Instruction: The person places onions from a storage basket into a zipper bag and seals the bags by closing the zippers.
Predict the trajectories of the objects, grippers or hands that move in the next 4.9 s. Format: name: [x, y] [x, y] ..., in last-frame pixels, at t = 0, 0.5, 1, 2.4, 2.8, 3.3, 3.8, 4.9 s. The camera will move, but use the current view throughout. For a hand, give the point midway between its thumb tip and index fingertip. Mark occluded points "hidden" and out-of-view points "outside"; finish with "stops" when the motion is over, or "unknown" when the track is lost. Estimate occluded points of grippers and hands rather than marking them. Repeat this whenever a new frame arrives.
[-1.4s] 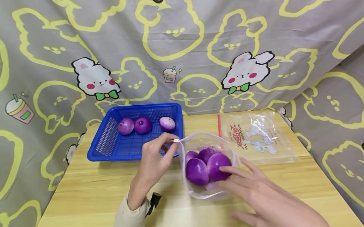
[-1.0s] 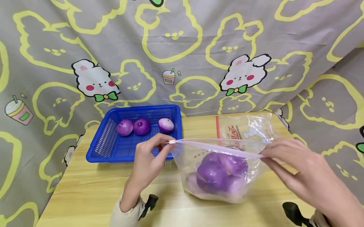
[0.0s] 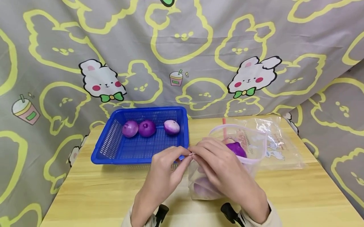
lilac-zipper bag of onions: [227, 158] [227, 158] [227, 159] [210, 172] [209, 171] [207, 170] [203, 166] [202, 163]
left hand: [192, 158] [192, 160] [192, 160] [186, 157] [184, 156] [182, 156] [179, 155] [176, 154]
right hand: [191, 155] [193, 156] [194, 156] [206, 148] [208, 146] [209, 143] [212, 140] [218, 135]

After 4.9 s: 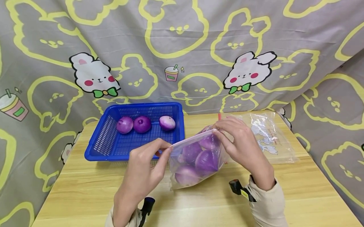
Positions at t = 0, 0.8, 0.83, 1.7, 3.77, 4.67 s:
lilac-zipper bag of onions: [198, 159] [198, 158] [198, 158] [195, 157] [192, 165] [222, 164]
red-zipper Toy Story bag: [259, 136] [259, 136] [259, 136] [259, 136] [259, 136] [290, 151]
left hand: [172, 151] [170, 152] [169, 151] [158, 147] [155, 148] [184, 144]
right hand: [214, 131] [220, 128] [220, 128] [228, 124] [237, 142] [277, 154]

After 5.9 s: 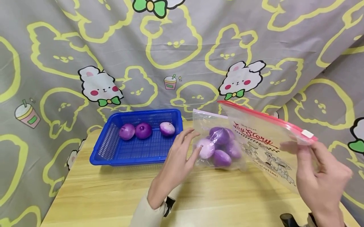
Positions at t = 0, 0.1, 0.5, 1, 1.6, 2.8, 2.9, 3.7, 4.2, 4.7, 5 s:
red-zipper Toy Story bag: [267, 148] [261, 151] [223, 177] [205, 170] [203, 181] [186, 161] [186, 162] [189, 160] [194, 176] [193, 170] [192, 169]
left hand: [199, 140] [195, 140] [184, 151] [190, 168] [196, 176] [174, 155] [176, 158] [163, 159] [171, 170] [167, 162] [167, 161]
right hand: [298, 142] [302, 143] [248, 144] [213, 149] [200, 167] [185, 155] [183, 157] [217, 160] [212, 165] [208, 159] [207, 162]

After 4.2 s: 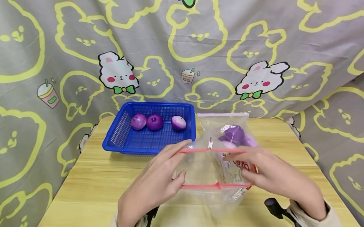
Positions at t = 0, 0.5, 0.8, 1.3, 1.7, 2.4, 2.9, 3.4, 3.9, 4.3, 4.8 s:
red-zipper Toy Story bag: [213, 173] [210, 167] [209, 166] [211, 166] [213, 165] [209, 161] [213, 160] [227, 167] [245, 179] [228, 174] [227, 161]
left hand: [190, 164] [183, 157] [183, 155] [186, 153] [190, 154] [183, 148] [191, 147] [180, 135] [182, 136] [179, 130] [180, 124]
right hand: [232, 164] [229, 158] [227, 160] [231, 151] [229, 162] [223, 154] [230, 151] [249, 161] [269, 167] [249, 160] [248, 146]

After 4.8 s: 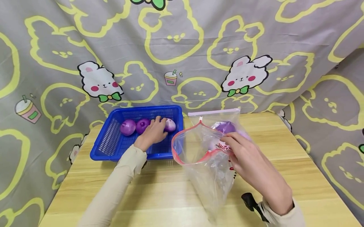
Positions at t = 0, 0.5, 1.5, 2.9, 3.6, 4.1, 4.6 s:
red-zipper Toy Story bag: [207, 163] [200, 167] [187, 170] [182, 165] stops
pale purple-white onion: [169, 125] [168, 125] [153, 121] [141, 133] [160, 149] [161, 151] [165, 152]
left hand: [166, 126] [168, 127] [155, 122] [134, 136] [157, 148] [160, 153] [161, 155]
right hand: [227, 146] [217, 153] [201, 156] [194, 150] stops

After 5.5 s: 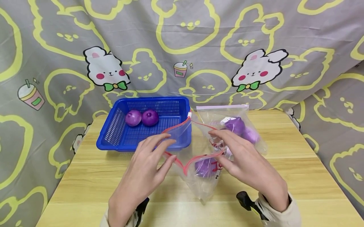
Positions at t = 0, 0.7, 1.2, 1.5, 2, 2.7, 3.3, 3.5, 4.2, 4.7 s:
left hand: [176, 151] [165, 137] [157, 131] [153, 129] [149, 122] [153, 109] [155, 109] [156, 112] stops

